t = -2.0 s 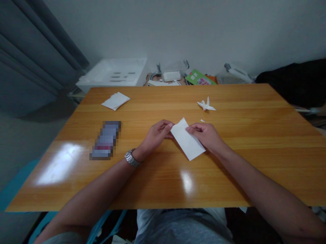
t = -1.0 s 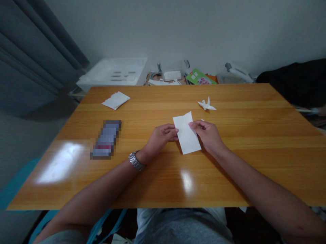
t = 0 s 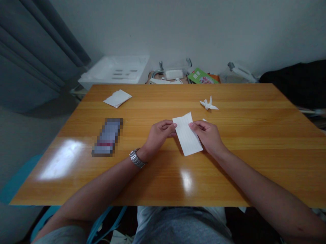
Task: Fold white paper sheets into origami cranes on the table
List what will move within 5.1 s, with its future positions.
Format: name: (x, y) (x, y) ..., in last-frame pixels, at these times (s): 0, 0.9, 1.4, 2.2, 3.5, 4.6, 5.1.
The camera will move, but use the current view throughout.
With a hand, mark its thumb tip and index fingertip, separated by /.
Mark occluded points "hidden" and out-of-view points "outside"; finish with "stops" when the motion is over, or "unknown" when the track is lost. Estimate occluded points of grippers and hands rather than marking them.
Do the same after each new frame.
left hand: (177, 125)/(176, 126) (172, 120)/(173, 123) (174, 122)/(172, 126) (180, 145)/(187, 137) (178, 151)/(188, 143) (179, 157)/(178, 153) (180, 149)/(181, 145)
right hand: (189, 125)/(188, 127) (189, 125)/(188, 128) (187, 127)/(186, 130) (190, 126)/(188, 127) (193, 139)/(189, 126) (195, 142)/(189, 131) (194, 150)/(188, 133)

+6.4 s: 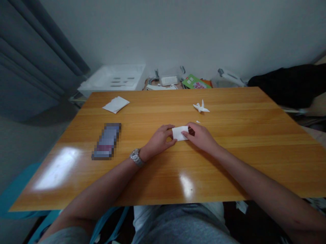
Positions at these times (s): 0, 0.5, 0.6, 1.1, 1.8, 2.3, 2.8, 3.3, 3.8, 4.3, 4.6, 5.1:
folded white paper sheet: (180, 134) (179, 135) (179, 135) (178, 137) (179, 136) (180, 135) (180, 136) (180, 143) (179, 143) (180, 139) (180, 140) (183, 139)
left hand: (176, 140)/(175, 138) (175, 136)/(173, 128) (174, 136)/(173, 128) (174, 133)/(174, 131) (173, 131)/(172, 128) (173, 131)/(172, 127) (174, 131)/(172, 128) (176, 136)/(173, 130) (177, 134)/(176, 134) stops
right hand: (183, 133)/(186, 133) (182, 133)/(181, 126) (182, 134)/(180, 128) (181, 135)/(181, 131) (182, 133)/(183, 130) (182, 133)/(183, 129) (182, 133)/(184, 130) (180, 138)/(180, 138) (180, 138)/(181, 140) (181, 134)/(183, 137) (181, 134)/(184, 137) (185, 130)/(185, 133)

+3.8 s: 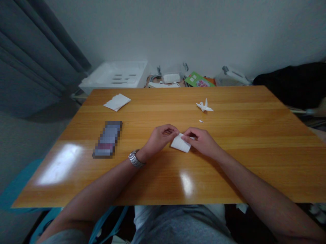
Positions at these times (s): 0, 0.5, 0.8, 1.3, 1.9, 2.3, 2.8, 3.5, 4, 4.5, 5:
folded white paper sheet: (182, 142) (182, 139) (182, 140) (186, 139) (187, 134) (186, 133) (188, 132) (189, 133) (183, 133) (176, 136) (178, 140)
left hand: (180, 133)/(178, 134) (180, 134)/(179, 132) (179, 134)/(178, 135) (181, 134)/(180, 134) (179, 131)/(179, 131) (178, 129)/(178, 130) (178, 128)/(178, 128) (179, 130)/(177, 129) (174, 126)/(173, 127) (173, 127)/(172, 128) (177, 130)/(176, 131)
right hand: (182, 137)/(184, 139) (184, 134)/(186, 136) (184, 134)/(186, 137) (187, 130)/(188, 132) (191, 126)/(192, 129) (191, 125)/(192, 128) (194, 123)/(195, 127) (196, 125)/(197, 128) (190, 127)/(191, 130) (184, 131)/(184, 132) (182, 134)/(180, 137)

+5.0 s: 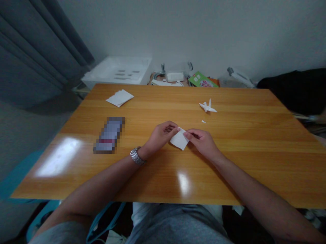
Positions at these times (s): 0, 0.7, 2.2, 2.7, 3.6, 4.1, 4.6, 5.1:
folded white paper sheet: (180, 139) (180, 139) (186, 134) (180, 141) (179, 141) (184, 137) (184, 135) (185, 134)
left hand: (180, 129)/(178, 130) (179, 129)/(178, 130) (179, 130)/(178, 136) (178, 129)/(177, 133) (177, 128)/(175, 132) (177, 132)/(179, 128) (180, 140)/(181, 131) (181, 140)/(181, 132)
right hand: (184, 134)/(182, 136) (185, 134)/(183, 136) (192, 127)/(189, 132) (185, 135)/(183, 140) (184, 135)/(182, 137) (189, 132)/(186, 133) (186, 134)/(183, 127) (191, 135)/(186, 127)

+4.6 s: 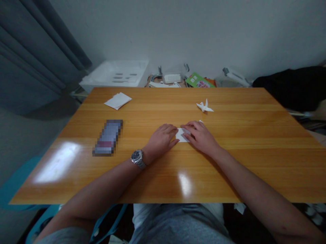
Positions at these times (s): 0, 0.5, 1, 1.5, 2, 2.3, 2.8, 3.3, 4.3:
left hand: (179, 140)/(179, 132) (179, 140)/(180, 132) (179, 140)/(180, 132) (176, 141)/(179, 133) (173, 148)/(181, 141) (173, 147)/(181, 140) (174, 137)/(178, 129) stops
right hand: (184, 134)/(181, 127) (189, 135)/(184, 127) (190, 137)/(187, 125) (186, 140)/(182, 128) (185, 141)/(181, 127) (186, 138)/(181, 128) (187, 135)/(183, 128) stops

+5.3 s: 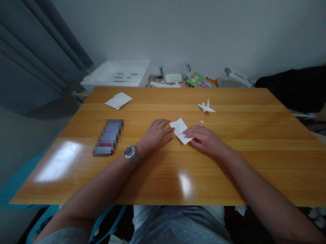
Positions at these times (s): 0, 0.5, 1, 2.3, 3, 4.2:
left hand: (173, 136)/(175, 129) (175, 140)/(183, 135) (178, 145)/(181, 135) (180, 150)/(186, 142) stops
right hand: (190, 139)/(184, 139) (191, 142)/(184, 142) (194, 138)/(185, 138) (188, 133)/(190, 131) stops

